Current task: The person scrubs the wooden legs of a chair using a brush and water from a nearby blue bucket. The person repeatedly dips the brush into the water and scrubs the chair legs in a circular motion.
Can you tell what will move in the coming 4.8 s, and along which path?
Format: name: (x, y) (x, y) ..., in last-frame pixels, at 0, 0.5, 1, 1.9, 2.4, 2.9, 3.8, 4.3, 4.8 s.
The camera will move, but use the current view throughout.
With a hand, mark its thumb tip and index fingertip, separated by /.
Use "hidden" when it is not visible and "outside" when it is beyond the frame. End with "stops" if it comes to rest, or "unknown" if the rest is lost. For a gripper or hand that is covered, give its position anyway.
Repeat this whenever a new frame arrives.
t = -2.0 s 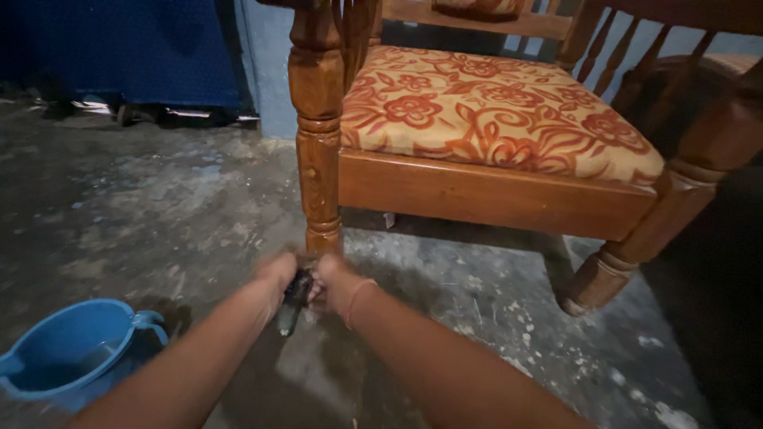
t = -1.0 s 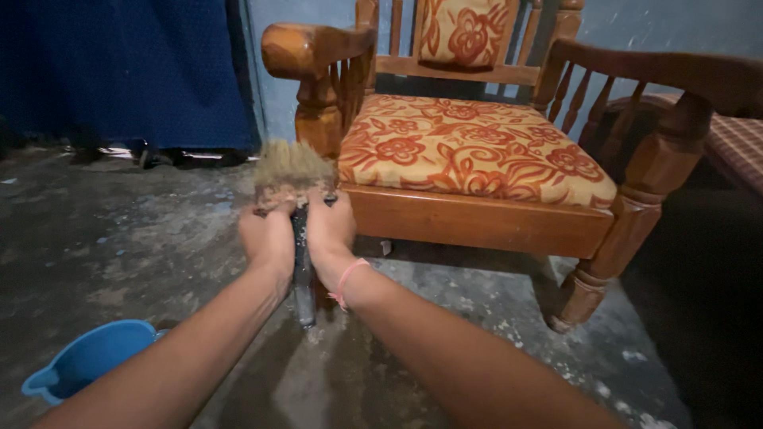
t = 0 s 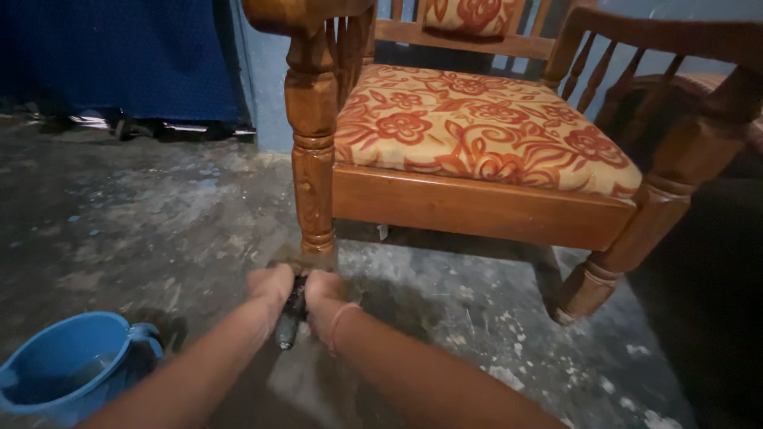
wide paintbrush with black handle: (299, 284) (278, 258) (297, 295) (276, 285) (251, 277) (288, 282) (305, 289) (244, 300) (304, 301)
left hand: (284, 268)/(284, 280) (283, 253)/(245, 238) (306, 304)/(295, 268) (279, 288)/(271, 256) (263, 284)/(245, 260) (301, 280)/(284, 269) (311, 287)/(310, 280) (249, 290)/(238, 285) (311, 296)/(311, 291)
right hand: (314, 273)/(306, 279) (291, 252)/(286, 262) (305, 304)/(290, 324) (282, 297)/(285, 300) (290, 293)/(287, 297) (297, 291)/(292, 301) (313, 296)/(301, 309) (254, 306)/(249, 316) (316, 304)/(309, 319)

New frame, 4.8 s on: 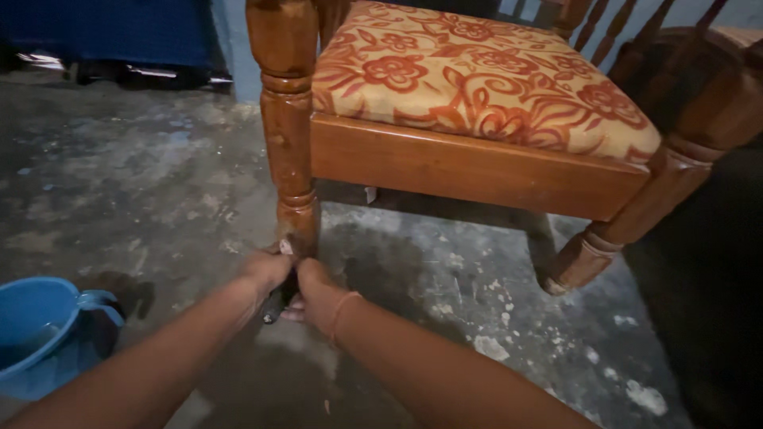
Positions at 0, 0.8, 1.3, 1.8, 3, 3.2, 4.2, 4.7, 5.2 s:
wide paintbrush with black handle: (287, 261) (251, 262) (267, 241) (312, 234) (263, 207) (286, 213) (245, 194) (210, 155) (226, 168)
left hand: (295, 255)/(295, 250) (255, 257)/(239, 246) (271, 246)/(256, 228) (317, 233)/(318, 218) (270, 209)/(248, 186) (295, 220)/(272, 194) (249, 200)/(229, 171) (218, 164)/(192, 132) (227, 175)/(222, 133)
right hand: (300, 264)/(293, 279) (257, 264)/(248, 278) (268, 237)/(260, 251) (319, 237)/(325, 239) (276, 208)/(267, 199) (301, 227)/(290, 221) (255, 205)/(261, 193) (217, 159)/(223, 147) (260, 168)/(264, 157)

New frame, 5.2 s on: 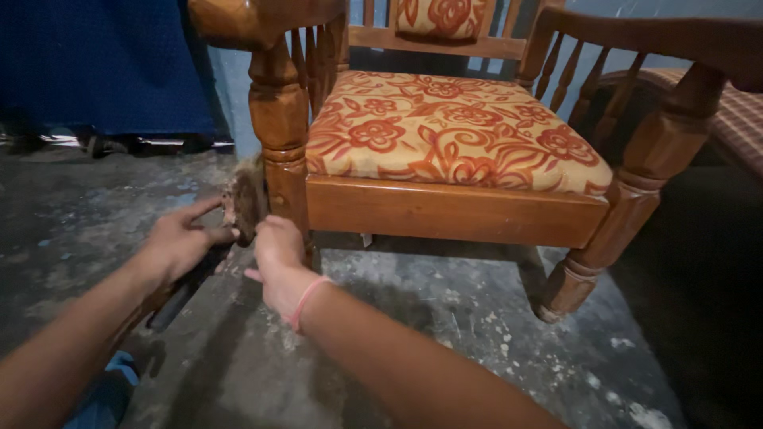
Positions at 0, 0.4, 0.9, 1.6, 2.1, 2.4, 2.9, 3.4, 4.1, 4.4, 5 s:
wide paintbrush with black handle: (230, 231) (244, 241) (246, 208) (183, 189) (244, 184) (270, 208) (259, 168) (171, 167) (175, 111) (211, 112) (302, 135)
left hand: (231, 237)/(226, 200) (234, 260)/(237, 231) (243, 224)/(236, 192) (186, 199)/(175, 172) (249, 197)/(235, 162) (271, 220)/(265, 177) (263, 177)/(251, 137) (173, 174)/(158, 136) (184, 114)/(151, 88) (223, 108)/(200, 85) (304, 147)/(288, 107)
right hand: (260, 229)/(265, 217) (251, 237)/(271, 250) (248, 202)/(270, 189) (187, 180)/(205, 170) (252, 177)/(239, 187) (290, 214)/(280, 218) (274, 154)/(264, 143) (190, 160)/(202, 150) (180, 98)/(163, 108) (211, 100)/(202, 107) (326, 130)/(325, 118)

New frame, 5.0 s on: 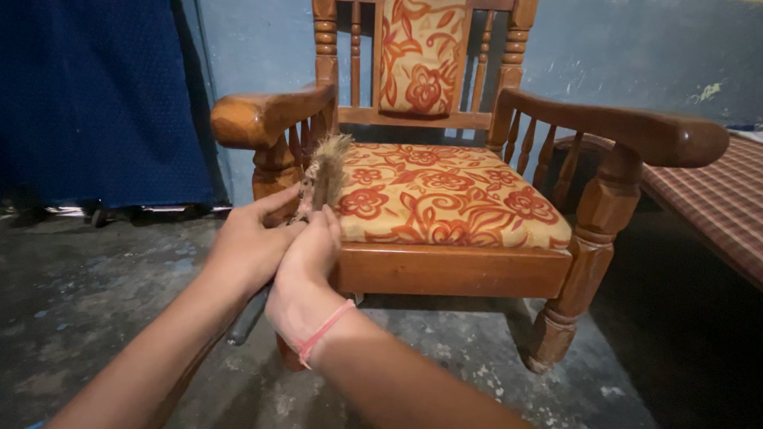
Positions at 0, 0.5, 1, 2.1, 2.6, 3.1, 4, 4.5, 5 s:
wide paintbrush with black handle: (302, 217) (210, 219) (171, 184) (246, 280) (411, 240) (512, 227) (554, 283) (580, 295) (570, 294)
left hand: (304, 228)/(290, 194) (216, 232)/(190, 203) (161, 195)/(158, 175) (232, 290)/(249, 285) (409, 241)/(402, 230) (514, 216)/(497, 203) (559, 282)/(566, 281) (579, 294)/(578, 296) (568, 297)/(556, 292)
right hand: (322, 212)/(321, 200) (217, 213)/(206, 203) (184, 166)/(190, 160) (252, 271)/(277, 259) (419, 225)/(412, 217) (510, 218)/(493, 209) (565, 264)/(574, 268) (590, 277)/(598, 275) (580, 278)/(589, 275)

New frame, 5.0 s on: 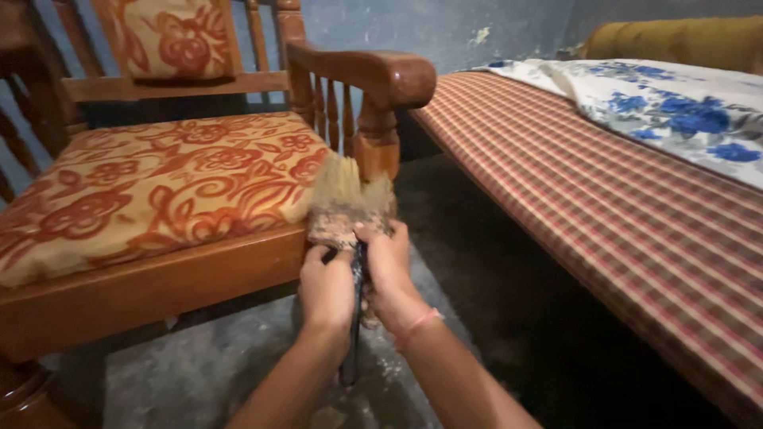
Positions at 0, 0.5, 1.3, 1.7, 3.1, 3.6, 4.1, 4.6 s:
wide paintbrush with black handle: (355, 244) (370, 239) (407, 219) (403, 242) (371, 230) (378, 230) (395, 206) (390, 275)
left hand: (346, 250)/(341, 246) (366, 242)/(373, 246) (406, 221)/(395, 213) (404, 243)/(406, 243) (366, 232)/(373, 232) (376, 227)/(380, 224) (390, 210)/(393, 202) (385, 270)/(395, 274)
right hand: (362, 226)/(375, 220) (375, 219)/(390, 211) (419, 201)/(426, 197) (413, 225)/(426, 224) (375, 209)/(377, 201) (386, 210)/(385, 201) (405, 189)/(416, 182) (400, 257)/(396, 264)

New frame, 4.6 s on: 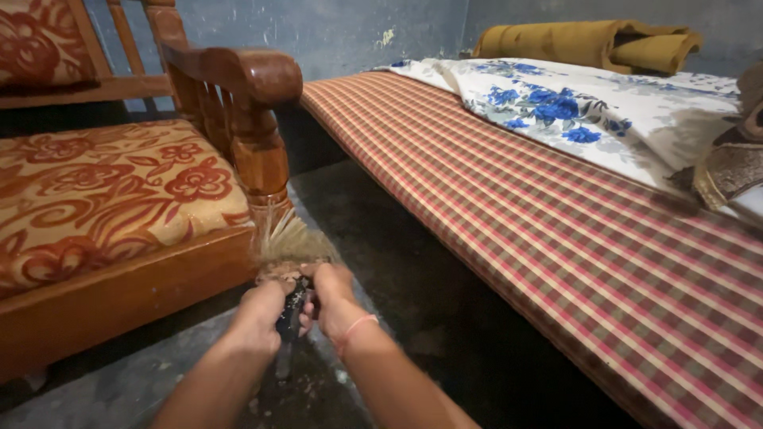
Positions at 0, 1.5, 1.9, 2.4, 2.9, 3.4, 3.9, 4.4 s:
wide paintbrush with black handle: (298, 285) (291, 223) (300, 306) (302, 231) (298, 272) (299, 220) (288, 258) (296, 275)
left hand: (292, 280)/(303, 283) (282, 225)/(294, 230) (296, 301)/(307, 304) (296, 227)/(311, 237) (293, 268)/(304, 272) (291, 217)/(300, 223) (284, 256)/(299, 262) (290, 269)/(305, 276)
right hand: (306, 265)/(304, 272) (295, 197)/(299, 194) (304, 284)/(306, 297) (306, 206)/(307, 214) (304, 250)/(307, 260) (304, 190)/(300, 196) (297, 236)/(296, 249) (302, 258)/(302, 270)

